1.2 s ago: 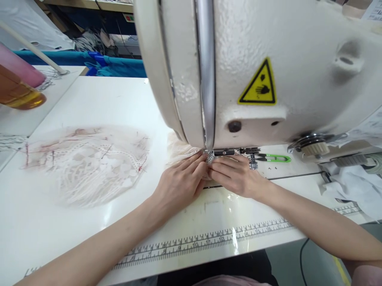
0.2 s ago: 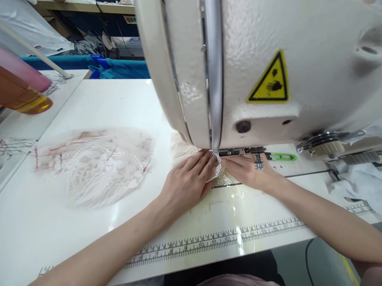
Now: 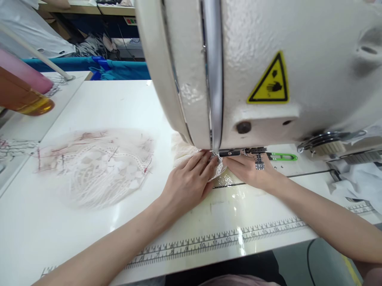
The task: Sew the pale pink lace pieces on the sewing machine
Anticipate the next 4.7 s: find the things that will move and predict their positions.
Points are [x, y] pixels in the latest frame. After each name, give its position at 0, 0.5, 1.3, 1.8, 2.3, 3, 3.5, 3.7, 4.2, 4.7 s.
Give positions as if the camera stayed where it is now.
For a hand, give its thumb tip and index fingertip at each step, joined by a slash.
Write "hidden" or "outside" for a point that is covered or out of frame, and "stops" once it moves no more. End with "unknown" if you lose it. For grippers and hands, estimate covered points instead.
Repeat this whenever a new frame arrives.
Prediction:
pale pink lace piece: [196, 157] [195, 156] [192, 154] [191, 153] [190, 153] [189, 155] [191, 155] [190, 155] [190, 153] [189, 150]
right hand: [234, 161]/[222, 163] [232, 161]/[226, 163] [227, 167]/[216, 172] [230, 163]/[219, 167] [232, 162]/[221, 165] [224, 173]/[222, 164] [225, 173]/[221, 160] [226, 172]/[219, 160] [228, 170]/[220, 158] [229, 169]/[219, 155]

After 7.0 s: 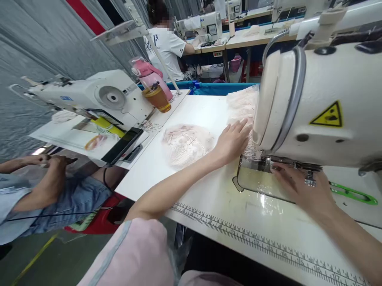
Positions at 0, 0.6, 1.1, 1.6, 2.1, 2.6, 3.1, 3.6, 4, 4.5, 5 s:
pale pink lace piece: [187, 146] [238, 191] [258, 207] [252, 190] [251, 189] [251, 192] [243, 182] [257, 168] [253, 165] [254, 172] [255, 172]
right hand: [278, 174]/[271, 166] [277, 172]/[270, 163] [282, 178]/[269, 180] [278, 174]/[267, 170] [277, 174]/[265, 170] [278, 174]/[265, 169] [280, 176]/[267, 173] [274, 179]/[266, 178] [273, 179]/[265, 174] [274, 177]/[263, 178] [274, 176]/[264, 177]

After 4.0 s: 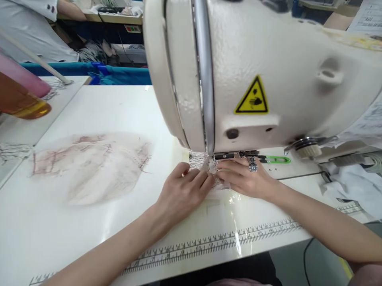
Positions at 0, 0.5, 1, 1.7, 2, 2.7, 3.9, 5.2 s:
pale pink lace piece: [204, 167] [208, 173] [209, 173] [209, 172] [211, 172] [203, 170] [201, 163] [199, 162]
left hand: [203, 173]/[207, 179] [201, 179]/[215, 165] [204, 178]/[214, 164] [206, 178]/[217, 163] [204, 179]/[218, 166] [195, 174]/[211, 165] [207, 178]/[210, 163] [204, 172]/[207, 171]

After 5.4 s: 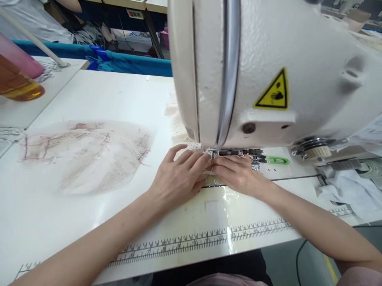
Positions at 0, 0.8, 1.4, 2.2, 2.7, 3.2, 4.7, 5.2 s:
pale pink lace piece: [200, 157] [201, 162] [201, 163] [202, 166] [202, 166] [203, 166] [196, 155] [192, 152]
left hand: [202, 169]/[207, 162] [208, 179]/[198, 189] [209, 184]/[216, 163] [207, 181]/[216, 161] [207, 179]/[215, 160] [207, 181]/[217, 160] [201, 169]/[205, 167] [206, 173]/[214, 160]
right hand: [222, 169]/[214, 172] [218, 182]/[217, 187] [217, 184]/[214, 187] [219, 182]/[214, 187] [224, 174]/[218, 180] [233, 164]/[225, 170] [222, 167]/[211, 170] [229, 161]/[219, 162]

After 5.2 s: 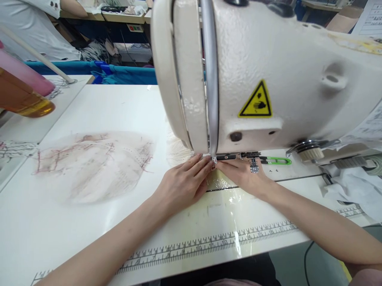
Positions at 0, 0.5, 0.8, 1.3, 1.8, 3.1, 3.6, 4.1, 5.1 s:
pale pink lace piece: [192, 157] [189, 154] [187, 154] [188, 154] [188, 153] [193, 150] [182, 153] stops
pale pink lace piece: [101, 168] [101, 168] [101, 168] [101, 168] [101, 168] [101, 168] [106, 165] outside [211, 199]
left hand: [207, 177]/[214, 164] [209, 178]/[217, 164] [209, 177]/[215, 163] [210, 177]/[213, 160] [210, 175]/[213, 161] [189, 167]/[186, 165] [119, 180]/[126, 182] unknown
right hand: [230, 164]/[219, 165] [223, 162]/[218, 162] [223, 160]/[219, 162] [220, 173]/[217, 163] [218, 174]/[216, 164] unknown

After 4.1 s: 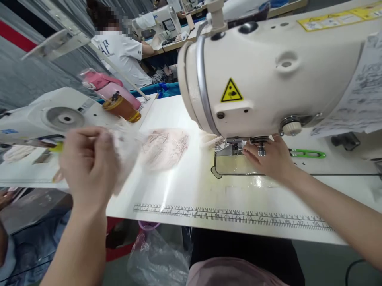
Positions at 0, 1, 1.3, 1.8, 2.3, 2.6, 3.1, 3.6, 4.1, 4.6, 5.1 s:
pale pink lace piece: [124, 153] [230, 180] [229, 179] [230, 178] [225, 172] [222, 165] [223, 160] [223, 161] [221, 159] stops
left hand: [101, 132]/[108, 133] [234, 167]/[238, 153] [234, 165]/[237, 152] [235, 166]/[237, 152] [232, 176]/[235, 168] [218, 198]/[223, 196] [231, 177]/[229, 171] [224, 166]/[229, 170] [225, 172]/[233, 169] [229, 171]/[236, 164] [229, 168]/[235, 165]
right hand: [245, 149]/[245, 150] [250, 156]/[236, 150] [242, 155]/[233, 146] [250, 158]/[239, 149] [247, 159]/[243, 166] [249, 163]/[243, 170] [242, 167]/[241, 171] [240, 168]/[238, 172] [238, 166]/[236, 170] [244, 159]/[239, 163] [243, 160]/[238, 162]

